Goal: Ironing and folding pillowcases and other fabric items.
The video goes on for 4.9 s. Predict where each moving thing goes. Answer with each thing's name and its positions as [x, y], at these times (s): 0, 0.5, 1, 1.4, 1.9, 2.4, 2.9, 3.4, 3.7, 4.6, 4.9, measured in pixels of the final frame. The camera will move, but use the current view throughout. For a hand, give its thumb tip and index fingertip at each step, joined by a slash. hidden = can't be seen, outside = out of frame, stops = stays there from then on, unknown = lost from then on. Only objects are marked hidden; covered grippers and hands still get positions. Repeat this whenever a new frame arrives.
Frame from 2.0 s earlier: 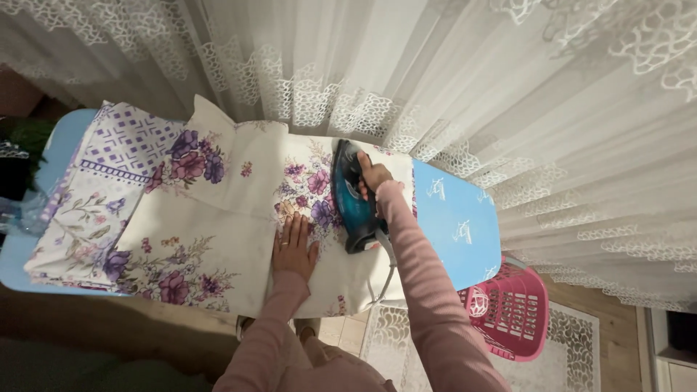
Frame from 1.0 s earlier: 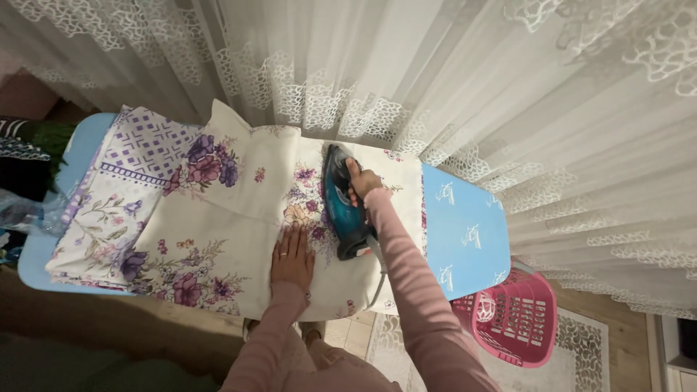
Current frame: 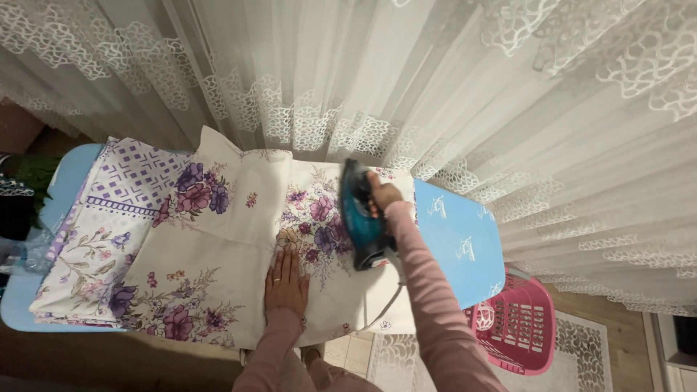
teal and black steam iron: [362, 215] [375, 214] [329, 214] [393, 218] [412, 284] [384, 299] [410, 234] [406, 256] [392, 307] [355, 321] [346, 296]
left hand: [306, 275]/[294, 251] [309, 275]/[294, 251] [307, 274]/[293, 251] [307, 276]/[294, 251] [311, 271]/[296, 247] [332, 256]/[320, 231] [333, 252]/[324, 225] [324, 275]/[312, 246] [305, 285]/[292, 258] [264, 272]/[266, 250] [251, 276]/[262, 251]
right hand: [370, 172]/[373, 204] [388, 170]/[383, 199] [331, 169]/[337, 201] [408, 176]/[402, 207] [429, 250]/[424, 280] [393, 269]/[397, 301] [415, 200]/[418, 226] [405, 233]/[417, 251] [394, 307]/[399, 303] [347, 327]/[358, 322] [334, 288]/[337, 288]

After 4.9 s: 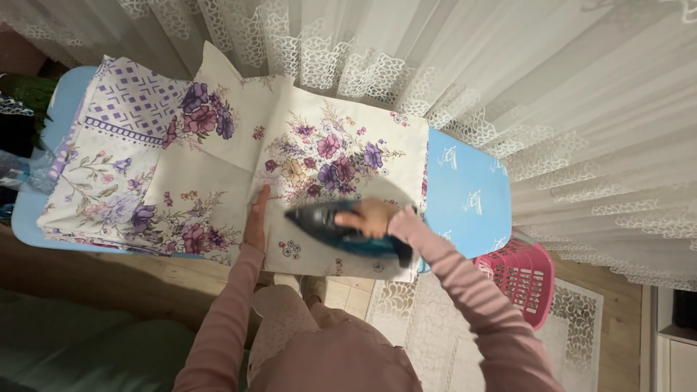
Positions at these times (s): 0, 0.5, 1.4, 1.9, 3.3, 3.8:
teal and black steam iron: [348, 230] [356, 239] [386, 219] [428, 180] [446, 233] [340, 178]
cream pillowcase with purple flower bouquets: [276, 176] [277, 175] [275, 180] [278, 178] [348, 182] [344, 188]
left hand: [254, 206]/[265, 184] [258, 205]/[266, 183] [325, 219]/[316, 193] [326, 219]/[316, 192] [378, 180]/[372, 152] [257, 156]/[229, 136]
right hand: [336, 220]/[340, 223] [345, 233]/[350, 236] [390, 186]/[396, 218] [451, 136]/[440, 168] [470, 212]/[460, 236] [336, 143]/[348, 175]

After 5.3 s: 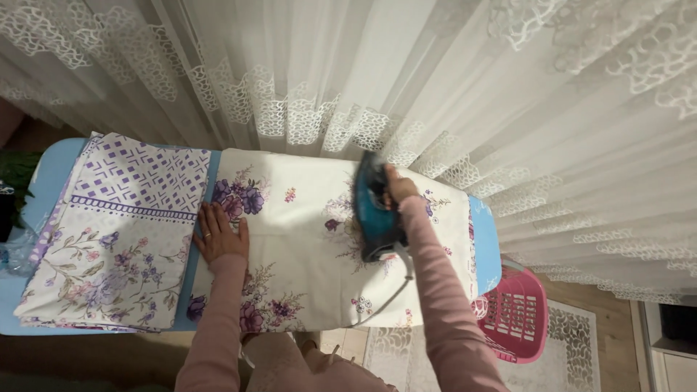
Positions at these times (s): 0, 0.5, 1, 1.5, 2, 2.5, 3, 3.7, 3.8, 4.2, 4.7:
teal and black steam iron: [376, 207] [394, 284] [300, 300] [395, 297] [319, 290] [280, 279] [370, 264] [248, 246] [265, 245] [338, 257] [259, 280]
cream pillowcase with purple flower bouquets: [330, 242] [326, 239] [319, 239] [322, 235] [325, 234] [323, 236] [321, 235] stops
left hand: [243, 219]/[214, 202] [236, 243]/[206, 226] [204, 282]/[179, 273] [198, 279]/[188, 285] [196, 280]/[190, 284] [194, 284]/[184, 285] [200, 273]/[189, 280] [192, 299]/[183, 297] [193, 302]/[185, 304] [190, 301]/[189, 309] [190, 327]/[191, 322]
right hand: [389, 164]/[387, 197] [401, 257]/[401, 284] [288, 275]/[300, 291] [400, 269]/[402, 293] [314, 263]/[316, 282] [265, 255]/[268, 262] [373, 230]/[376, 253] [225, 224]/[262, 239] [244, 222]/[272, 238] [329, 237]/[349, 249] [239, 263]/[282, 270]

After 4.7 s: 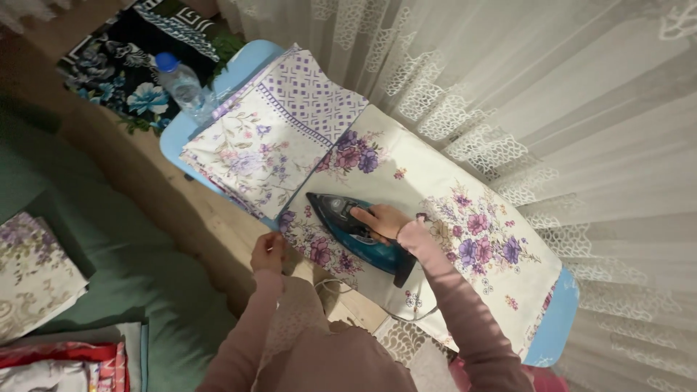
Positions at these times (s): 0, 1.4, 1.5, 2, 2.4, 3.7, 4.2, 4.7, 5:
teal and black steam iron: [360, 234] [362, 241] [361, 241] [362, 241] [361, 243] [345, 222] [377, 259] [395, 242] [361, 241]
left hand: [279, 237]/[279, 235] [279, 226]/[280, 224] [279, 226]/[280, 224] [287, 227]/[284, 229] [288, 231]/[283, 234] [270, 229]/[273, 227] [269, 228]/[269, 226] [309, 221]/[305, 220] [329, 213]/[325, 214]
right hand: [354, 211]/[381, 237] [356, 217]/[381, 241] [356, 217]/[380, 241] [356, 217]/[379, 240] [356, 219]/[379, 242] [336, 195]/[345, 216] [374, 233]/[373, 242] [397, 210]/[391, 229] [362, 213]/[367, 239]

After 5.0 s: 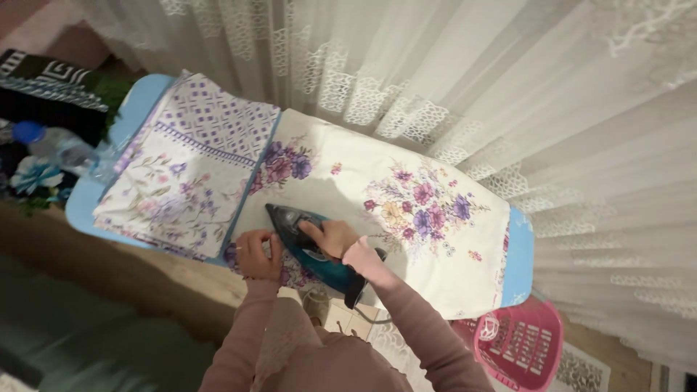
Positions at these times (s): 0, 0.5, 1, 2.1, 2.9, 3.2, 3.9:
teal and black steam iron: [314, 250] [439, 251] [476, 290] [323, 218] [315, 228] [314, 165] [292, 181]
cream pillowcase with purple flower bouquets: [367, 213] [372, 217] [379, 222] [371, 218] [379, 209] [379, 210] [373, 205]
left hand: [274, 234]/[269, 235] [356, 261]/[357, 251] [386, 288]/[396, 259] [275, 219]/[269, 196] [315, 140]/[314, 125] [292, 133]/[295, 127] [254, 137]/[253, 113]
right hand: [306, 223]/[320, 246] [459, 220]/[452, 251] [504, 260]/[489, 283] [323, 190]/[329, 214] [322, 203]/[325, 234] [320, 134]/[324, 172] [298, 149]/[299, 183]

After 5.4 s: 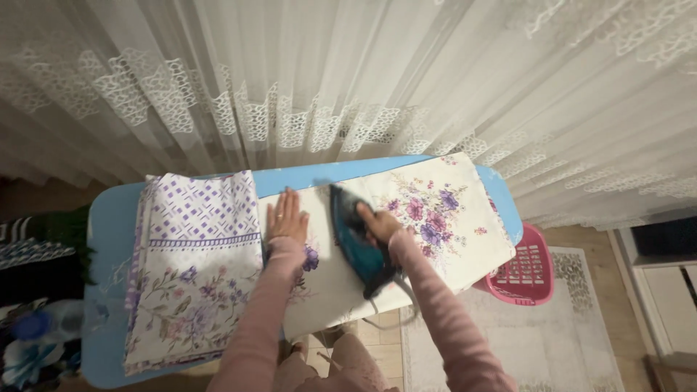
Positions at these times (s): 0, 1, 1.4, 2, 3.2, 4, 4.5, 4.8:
teal and black steam iron: [360, 240] [403, 198] [348, 222] [425, 197] [439, 192] [472, 196] [456, 224] [376, 272]
cream pillowcase with purple flower bouquets: [383, 240] [388, 232] [390, 228] [396, 231] [392, 229] [398, 241] stops
left hand: [309, 214]/[297, 191] [301, 213]/[284, 192] [297, 214]/[281, 194] [301, 215]/[284, 195] [294, 215]/[277, 193] [295, 224]/[280, 203] [300, 249]/[285, 229] [300, 273]/[281, 253]
right hand: [359, 205]/[365, 230] [407, 162]/[412, 186] [341, 190]/[353, 217] [431, 162]/[429, 185] [443, 158]/[440, 179] [479, 159]/[479, 186] [461, 190]/[458, 214] [361, 245]/[368, 268]

